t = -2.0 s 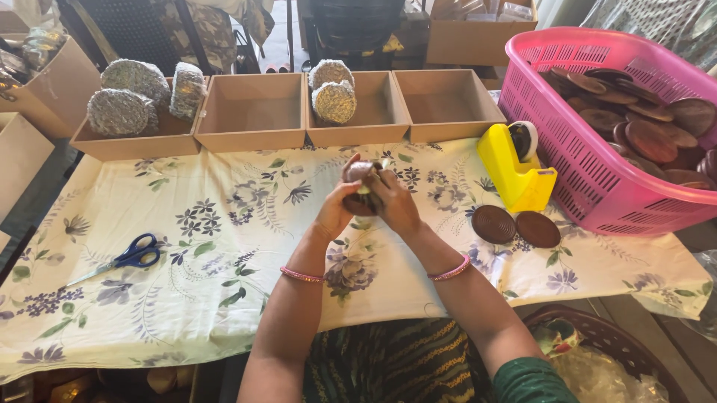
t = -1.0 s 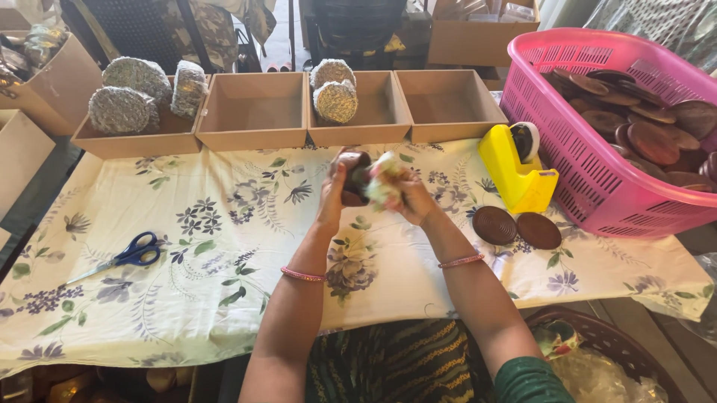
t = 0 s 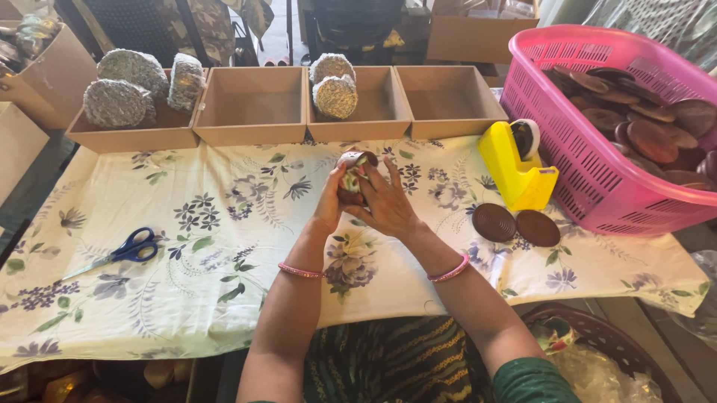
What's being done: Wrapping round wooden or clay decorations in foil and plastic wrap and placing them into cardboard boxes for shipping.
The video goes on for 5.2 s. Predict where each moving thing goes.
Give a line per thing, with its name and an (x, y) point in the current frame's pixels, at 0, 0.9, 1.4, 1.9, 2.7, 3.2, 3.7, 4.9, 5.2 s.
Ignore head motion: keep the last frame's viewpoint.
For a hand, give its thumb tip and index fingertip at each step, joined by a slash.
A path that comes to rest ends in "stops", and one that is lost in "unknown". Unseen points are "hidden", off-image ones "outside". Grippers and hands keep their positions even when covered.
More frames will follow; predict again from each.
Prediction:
round brown wooden holder: (354, 177) (351, 181) (353, 179) (361, 179) (357, 185) (346, 181) (354, 218) (373, 237) (371, 240)
floral wiping cloth: (352, 179) (361, 184) (368, 182) (371, 179) (370, 173) (376, 179) (359, 202) stops
bubble-wrapped silver round decoration: (186, 83) (186, 83) (186, 83) (186, 83) (186, 83) (186, 83) (186, 83) (157, 83) (192, 79)
left hand: (340, 166)/(356, 161) (338, 163)/(353, 148) (337, 164)/(350, 156) (359, 173)/(351, 146) (345, 169)/(363, 167) (344, 179)/(350, 168) (339, 211)/(354, 204) (366, 220)/(377, 216) (367, 220)/(376, 217)
right hand: (344, 213)/(356, 175) (349, 206)/(349, 180) (347, 206)/(356, 186) (376, 181)/(362, 164) (368, 193)/(367, 175) (393, 179)/(391, 172) (344, 130)/(344, 131) (209, 85)/(213, 56) (230, 64)/(235, 50)

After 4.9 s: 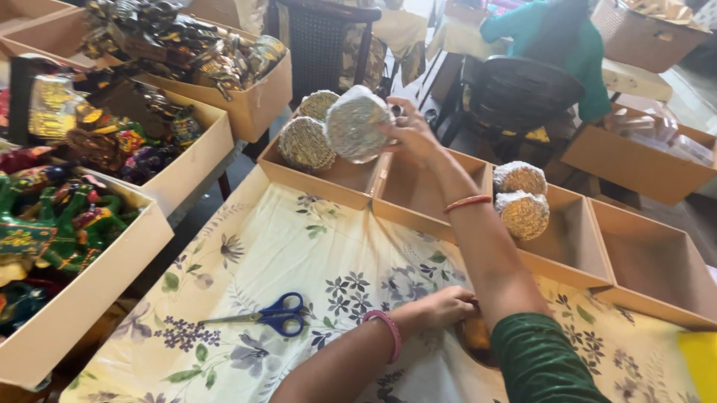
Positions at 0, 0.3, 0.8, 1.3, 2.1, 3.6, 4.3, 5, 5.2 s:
round brown wooden holder: (479, 334) (478, 337) (483, 343) (482, 339) (514, 317) hidden (515, 320) (471, 342) (499, 301)
bubble-wrapped silver round decoration: (358, 124) (381, 124) (423, 152) (415, 152) (428, 146) stops
bubble-wrapped silver-gold round decoration: (306, 144) (306, 144) (306, 144) (306, 144) (316, 138) (366, 133) (369, 130) (363, 127) (360, 130)
left hand: (479, 312)/(490, 311) (482, 314)/(490, 312) (477, 320)/(482, 319) (476, 319)/(481, 319) (467, 324)/(476, 315) (481, 328)/(484, 319) (463, 341)/(464, 328) (491, 313)/(489, 301) (424, 295)/(406, 283)
right hand: (380, 127)/(390, 99) (404, 112)/(410, 98) (443, 151)/(451, 143) (416, 168)/(440, 133) (327, 148)/(350, 132) (367, 121)/(370, 101) (361, 134)/(355, 95) (354, 158)/(372, 93) (352, 164)/(369, 99)

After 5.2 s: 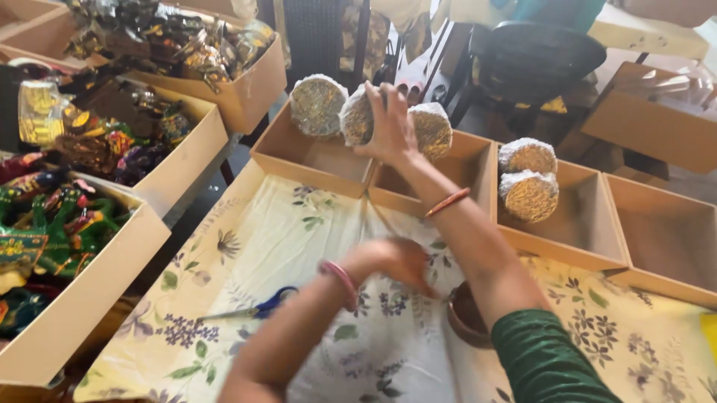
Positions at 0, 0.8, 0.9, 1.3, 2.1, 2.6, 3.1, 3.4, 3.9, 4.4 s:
round brown wooden holder: (468, 316) (468, 316) (468, 316) (468, 316) (468, 316) (468, 316) (468, 316) (468, 316) (468, 316) (544, 312)
floral wiping cloth: (562, 319) (562, 319) (562, 319) (562, 319) (562, 319) (562, 319) (562, 319) (562, 319) (562, 319) (585, 292)
bubble-wrapped silver-gold round decoration: (362, 118) (364, 118) (363, 117) (361, 116) (361, 112) (360, 115) (359, 115) (385, 109) stops
large bubble-wrapped round decoration: (318, 106) (329, 92) (333, 92) (329, 90) (317, 97) (319, 98) (318, 98) (325, 96) (367, 110) (367, 110)
left hand: (435, 289)/(417, 276) (323, 110)/(340, 70) (324, 116)/(335, 64) (326, 124)/(331, 66) (320, 116)/(331, 69) (314, 116)/(328, 66) (315, 117)/(322, 66) (348, 137)/(319, 66) (381, 125)/(362, 63) (615, 375)/(607, 270)
right hand: (355, 154)/(368, 84) (350, 152)/(374, 93) (350, 151)/(374, 93) (348, 150)/(369, 93) (367, 120)/(353, 88) (367, 143)/(358, 87) (364, 143)/(366, 84) (358, 127)/(379, 76) (600, 379)/(586, 301) (617, 306)/(609, 265)

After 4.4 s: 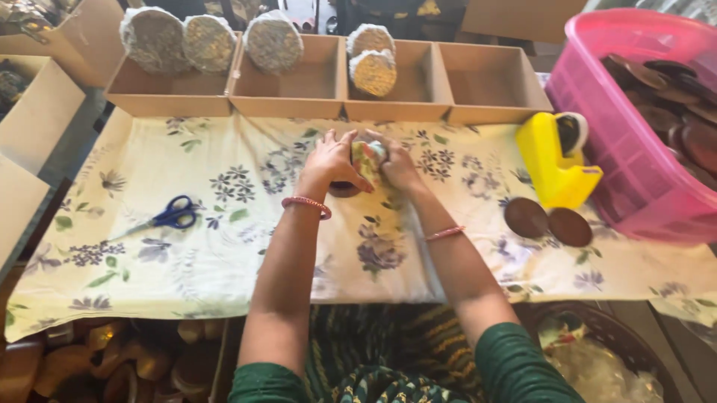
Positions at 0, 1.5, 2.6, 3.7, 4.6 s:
round brown wooden holder: (346, 181) (336, 170) (368, 169) (363, 172) (357, 170)
floral wiping cloth: (369, 159) (354, 153) (374, 135) (379, 145) (376, 160)
left hand: (366, 194)/(355, 131) (317, 148)/(335, 134) (353, 155)/(367, 148) (334, 145)/(347, 145) (353, 152)/(355, 134)
right hand: (380, 158)/(368, 132) (331, 192)/(343, 146) (367, 148)/(371, 127) (394, 143)/(391, 151) (369, 166)/(372, 154)

